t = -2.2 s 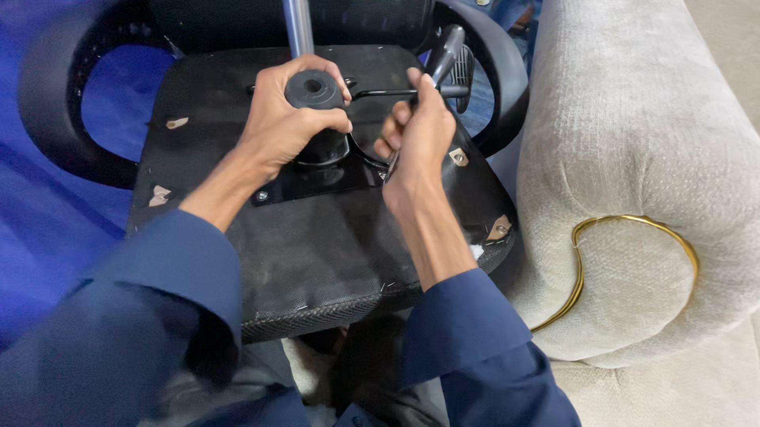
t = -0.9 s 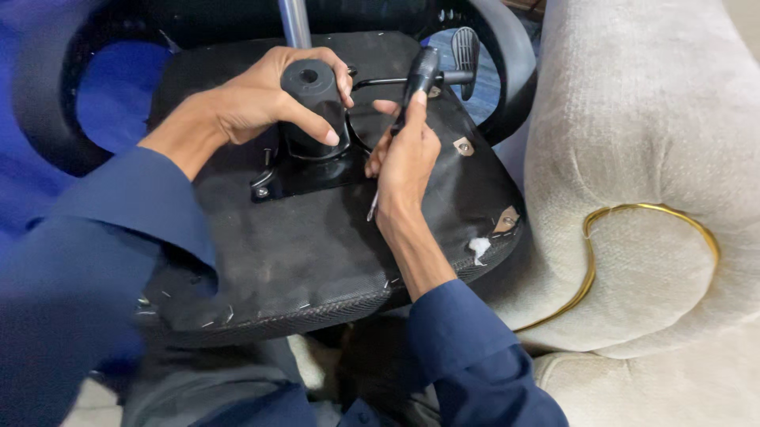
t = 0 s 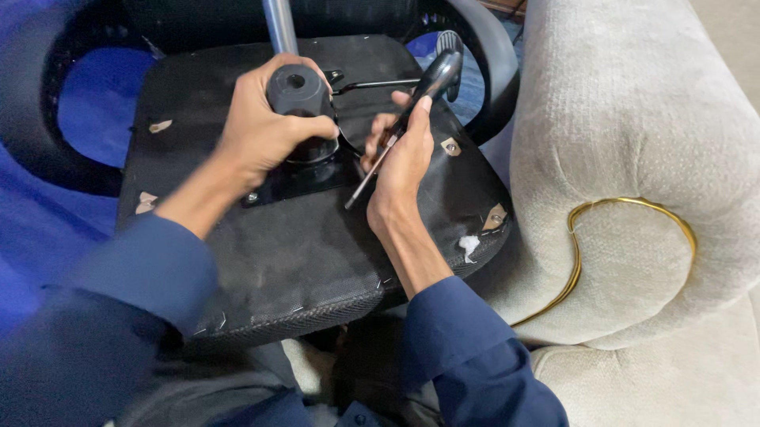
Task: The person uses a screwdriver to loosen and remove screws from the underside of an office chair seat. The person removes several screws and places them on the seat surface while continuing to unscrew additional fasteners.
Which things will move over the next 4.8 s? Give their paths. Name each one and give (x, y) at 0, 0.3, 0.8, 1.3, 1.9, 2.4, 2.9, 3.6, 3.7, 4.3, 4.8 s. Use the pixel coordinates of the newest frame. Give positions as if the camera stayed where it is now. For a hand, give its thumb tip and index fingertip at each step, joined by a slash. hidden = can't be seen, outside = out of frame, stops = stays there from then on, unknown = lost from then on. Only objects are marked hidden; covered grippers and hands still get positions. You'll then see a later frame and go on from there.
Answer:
black-handled screwdriver: (413, 107) (424, 96) (433, 101) (415, 90) (420, 106) (432, 112) (424, 102) (415, 101) (415, 102) (404, 96) (409, 86)
left hand: (334, 129)/(323, 89) (327, 148)/(339, 100) (329, 157)/(303, 100) (331, 160)/(299, 102) (349, 154)/(367, 168) (353, 131)/(373, 129) (349, 124)/(366, 124) (353, 114)/(363, 124) (355, 115)/(371, 122) (351, 113)/(369, 118) (357, 110)/(368, 121)
right hand: (429, 103)/(395, 97) (421, 97)/(416, 78) (416, 96)/(431, 89) (379, 97)/(406, 77) (373, 98)/(412, 115) (396, 99)/(422, 95) (391, 108)/(414, 87) (380, 105)/(422, 75) (377, 106)/(411, 85) (370, 106)/(396, 79) (380, 104)/(405, 82)

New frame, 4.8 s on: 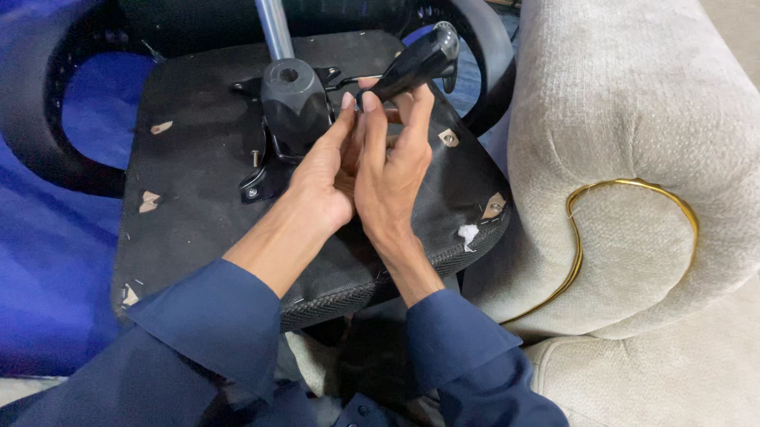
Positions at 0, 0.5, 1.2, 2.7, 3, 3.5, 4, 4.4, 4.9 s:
black-handled screwdriver: (397, 78) (397, 83) (399, 95) (389, 106) (387, 108) (385, 101) (387, 105) (392, 102) (396, 104)
left hand: (347, 105)/(359, 116) (346, 108)/(360, 112) (343, 110)/(353, 112) (338, 105)/(356, 100) (338, 98)/(363, 122) (340, 87)/(367, 117) (340, 91)/(368, 121) (353, 95)/(383, 113) (358, 89)/(375, 106)
right hand: (367, 97)/(391, 74) (369, 100)/(395, 71) (372, 103)/(407, 69) (352, 98)/(387, 83) (361, 107)/(411, 70) (357, 109)/(411, 69) (359, 110)/(405, 76) (353, 111)/(408, 80) (358, 107)/(415, 76)

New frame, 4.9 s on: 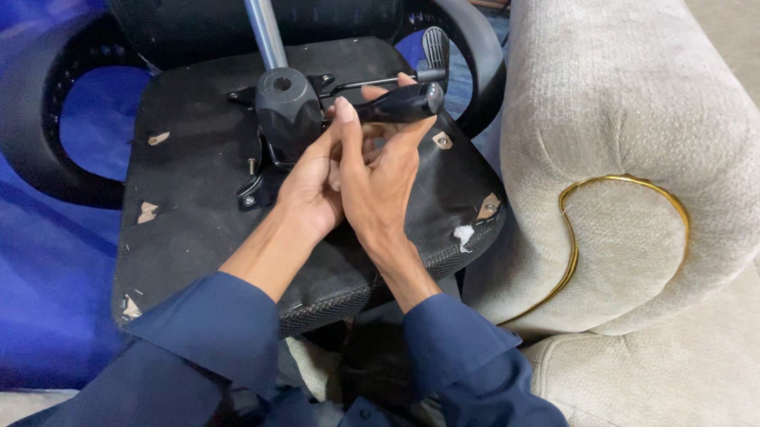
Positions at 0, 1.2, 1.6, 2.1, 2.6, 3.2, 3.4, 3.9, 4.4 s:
left hand: (347, 95)/(364, 111) (334, 104)/(356, 126) (341, 98)/(363, 116) (347, 100)/(356, 114) (345, 108)/(356, 121) (344, 109)/(363, 133) (341, 121)/(357, 115) (335, 120)/(358, 126) (336, 113)/(362, 129)
right hand: (346, 112)/(401, 80) (356, 116)/(406, 71) (357, 113)/(408, 76) (352, 117)/(405, 83) (357, 111)/(405, 82) (359, 107)/(405, 79) (360, 113)/(389, 101) (345, 117)/(373, 97) (341, 117)/(375, 81)

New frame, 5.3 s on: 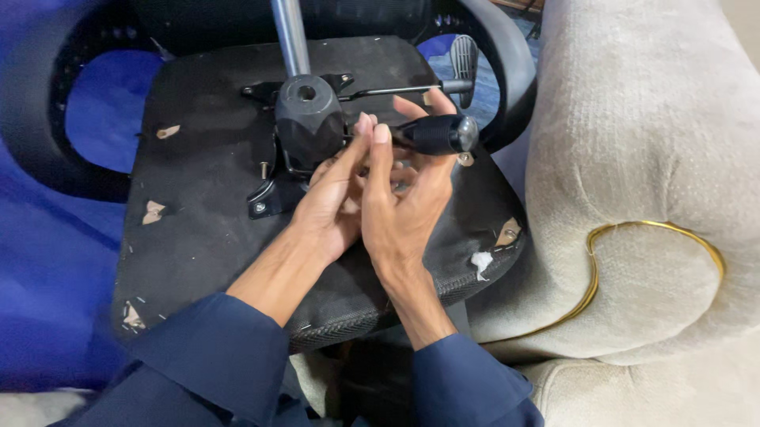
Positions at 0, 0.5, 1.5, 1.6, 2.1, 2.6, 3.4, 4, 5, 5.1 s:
black-handled screwdriver: (416, 134) (420, 134) (420, 133) (416, 131) (418, 133) (412, 131) (401, 127) (409, 136) (415, 127) (417, 131)
left hand: (360, 131)/(382, 131) (362, 145)/(380, 141) (366, 133)/(377, 127) (364, 134)/(380, 127) (365, 133)/(382, 127) (359, 131)/(377, 116) (339, 123)/(373, 131) (348, 145)/(360, 134) (358, 133)/(376, 137) (363, 142)/(368, 132)
right hand: (380, 130)/(431, 95) (385, 129)/(432, 96) (378, 128)/(433, 93) (384, 139)/(450, 99) (381, 133)/(442, 94) (375, 132)/(432, 93) (364, 130)/(404, 97) (362, 132)/(390, 118) (378, 127)/(409, 94) (376, 130)/(413, 103)

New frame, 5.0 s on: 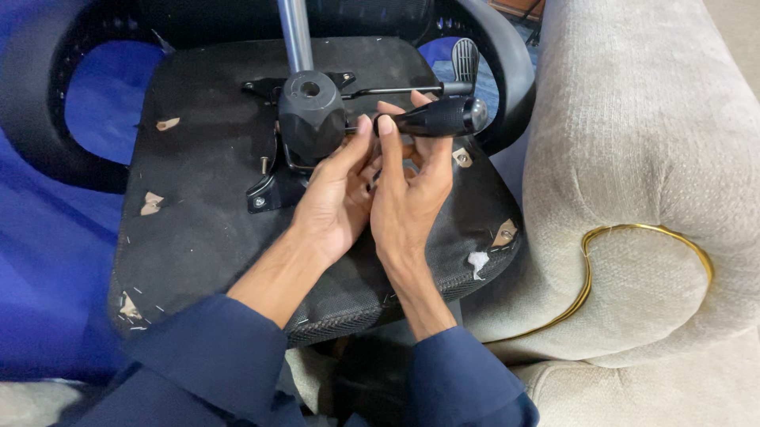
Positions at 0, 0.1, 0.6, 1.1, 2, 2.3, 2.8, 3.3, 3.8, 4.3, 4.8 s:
black-handled screwdriver: (419, 121) (421, 125) (418, 128) (416, 125) (420, 137) (411, 126) (417, 130) (422, 120) (429, 119) (428, 125) (427, 128)
right hand: (384, 120)/(415, 88) (381, 123)/(418, 97) (382, 123)/(417, 95) (381, 122)/(428, 82) (373, 128)/(405, 118) (373, 127)/(417, 93) (373, 122)/(407, 94) (382, 123)/(437, 87) (386, 130)/(456, 93) (382, 117)/(445, 87) (382, 124)/(445, 92)

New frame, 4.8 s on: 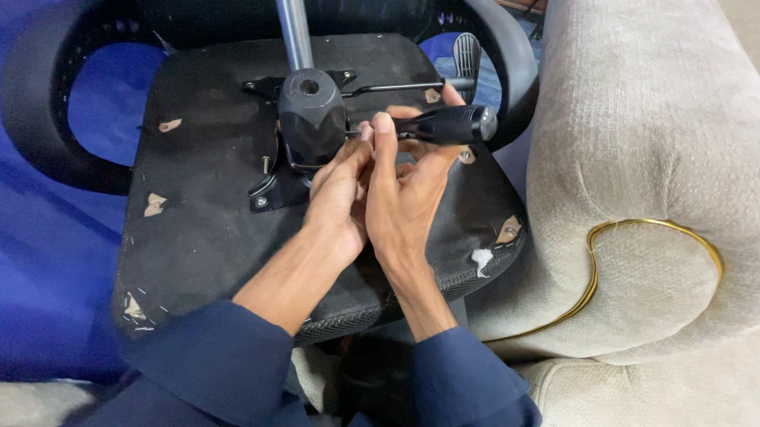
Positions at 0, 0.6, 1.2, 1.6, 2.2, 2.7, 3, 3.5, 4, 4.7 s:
black-handled screwdriver: (426, 127) (428, 122) (429, 119) (426, 104) (423, 120) (425, 104) (431, 123) (438, 122) (444, 118) (442, 111)
left hand: (365, 132)/(379, 131) (364, 123)/(374, 114) (362, 128)/(370, 118) (364, 120)/(383, 131) (362, 118)/(381, 122) (363, 111)/(378, 134) (365, 125)/(378, 122) (375, 128)/(382, 122) (377, 126)/(387, 129) (370, 130)/(384, 118)
right hand: (381, 123)/(445, 91) (393, 117)/(428, 93) (387, 111)/(406, 105) (382, 118)/(407, 91) (383, 118)/(411, 90) (387, 122)/(407, 93) (391, 118)/(404, 100) (399, 120)/(414, 103) (401, 116)/(409, 106) (405, 113)/(423, 117)

